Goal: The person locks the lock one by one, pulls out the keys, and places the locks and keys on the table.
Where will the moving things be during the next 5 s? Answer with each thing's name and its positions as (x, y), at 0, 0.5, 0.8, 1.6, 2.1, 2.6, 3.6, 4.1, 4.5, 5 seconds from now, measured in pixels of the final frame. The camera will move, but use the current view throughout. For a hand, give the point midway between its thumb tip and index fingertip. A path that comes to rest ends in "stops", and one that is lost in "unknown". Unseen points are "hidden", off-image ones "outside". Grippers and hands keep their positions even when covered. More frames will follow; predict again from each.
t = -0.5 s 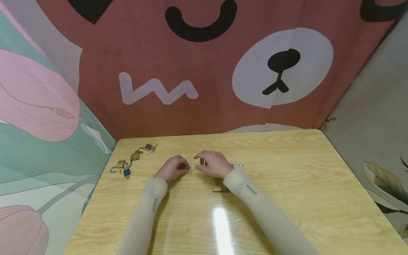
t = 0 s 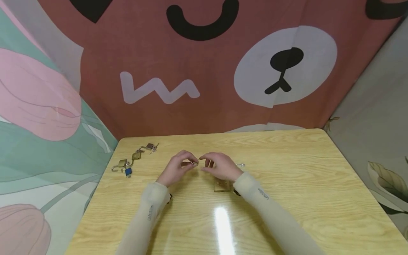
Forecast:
small brass padlock: (188, 163) (206, 166) (210, 168) (209, 164) (211, 164) (205, 163) (210, 162) (210, 165) (214, 168) (214, 167)
small brass padlock's keys: (194, 163) hidden hidden (210, 173) (210, 173) (203, 169) (204, 161) hidden hidden hidden
left hand: (198, 164) (207, 167) (209, 167) (209, 164) (211, 160) (208, 156) (210, 161) (211, 163) (215, 166) (216, 166)
right hand: (202, 165) (208, 168) (210, 171) (209, 171) (209, 172) (213, 160) (216, 164) (215, 165) (219, 169) (218, 168)

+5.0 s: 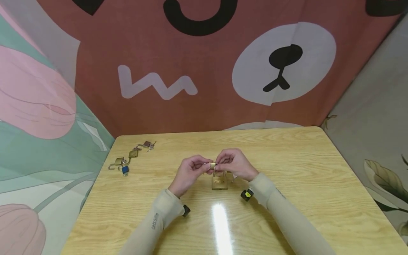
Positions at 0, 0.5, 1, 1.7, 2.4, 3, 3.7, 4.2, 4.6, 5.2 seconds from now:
small brass padlock: (212, 166) (212, 165) (214, 165) (212, 165) (226, 158) (220, 164) (214, 169) (209, 172) (207, 170) (205, 171)
small brass padlock's keys: hidden hidden hidden hidden (202, 164) (203, 174) (203, 186) stops
left hand: (214, 164) (211, 164) (212, 166) (210, 166) (205, 164) (205, 174) (206, 184) (207, 177) (206, 172) (204, 173)
right hand: (216, 166) (212, 167) (215, 166) (214, 167) (226, 161) (222, 166) (214, 171) (210, 173) (207, 172) (204, 173)

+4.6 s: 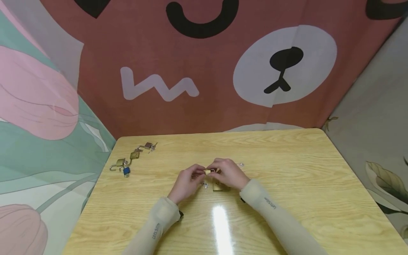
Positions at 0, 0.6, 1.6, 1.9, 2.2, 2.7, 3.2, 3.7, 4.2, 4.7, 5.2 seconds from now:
blue padlock: (127, 171) (127, 171) (127, 171) (127, 171) (127, 171) (127, 170) (138, 171) (160, 169) (186, 167) (203, 167) (214, 165)
blue padlock's keys: (127, 176) (127, 176) (127, 176) (127, 176) (127, 176) hidden hidden hidden (182, 170) (199, 170) hidden
left hand: (207, 173) (205, 174) (204, 176) (193, 169) (164, 160) (132, 166) (140, 170) (162, 167) (186, 161) (205, 162) (213, 162)
right hand: (208, 173) (205, 174) (206, 176) (203, 171) (195, 168) (173, 167) (167, 170) (174, 168) (191, 157) (208, 159) (218, 157)

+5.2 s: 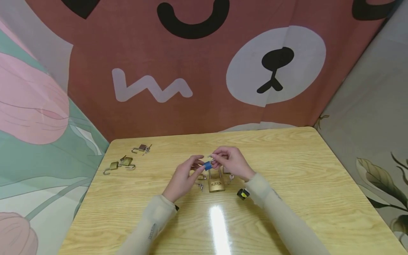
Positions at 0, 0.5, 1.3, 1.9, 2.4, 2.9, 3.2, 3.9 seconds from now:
right hand: (213, 157) (217, 156) (216, 161) (217, 163) (218, 163) (216, 164) (215, 165) (213, 167)

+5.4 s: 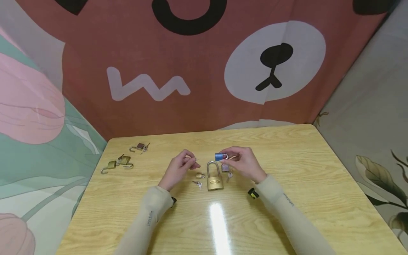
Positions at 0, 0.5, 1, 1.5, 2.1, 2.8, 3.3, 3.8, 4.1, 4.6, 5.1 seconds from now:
blue padlock: (219, 157) (216, 159) (211, 156) (205, 154) (199, 157) (199, 163) stops
blue padlock's keys: (190, 158) (198, 165) (200, 171) (197, 171) stops
medium brass padlock with keys: (125, 160) (125, 160) (125, 160) (125, 160) (125, 160) (125, 160) (125, 160) (125, 160) (130, 159) (138, 157) (146, 156)
left hand: (198, 160) (200, 165) (200, 169) (206, 157) (201, 159) (200, 166) (199, 164) (161, 154) (134, 157) (133, 161) (149, 148)
right hand: (221, 159) (218, 160) (213, 158) (208, 156) (203, 158) (204, 164) (205, 163) (196, 155) (180, 158) (174, 165) (184, 159)

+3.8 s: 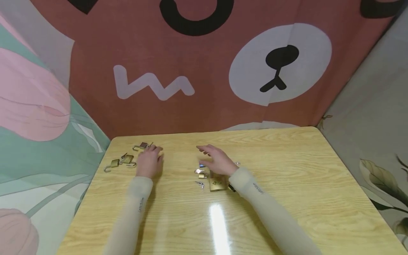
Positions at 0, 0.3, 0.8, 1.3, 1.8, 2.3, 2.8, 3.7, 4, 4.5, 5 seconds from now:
medium brass padlock with keys: (127, 159) (132, 158) (141, 157) (150, 155) (195, 158) (195, 156) (196, 156) (205, 157) (216, 149) (219, 152) (216, 155)
left hand: (164, 153) (137, 156) (136, 160) (153, 147) (195, 154) (198, 153) (199, 154) (208, 156) (206, 158) (210, 162) (207, 157)
right hand: (199, 155) (184, 158) (177, 165) (188, 159) (199, 150) (205, 153) (207, 153) (208, 158) (218, 150) (221, 152) (220, 156)

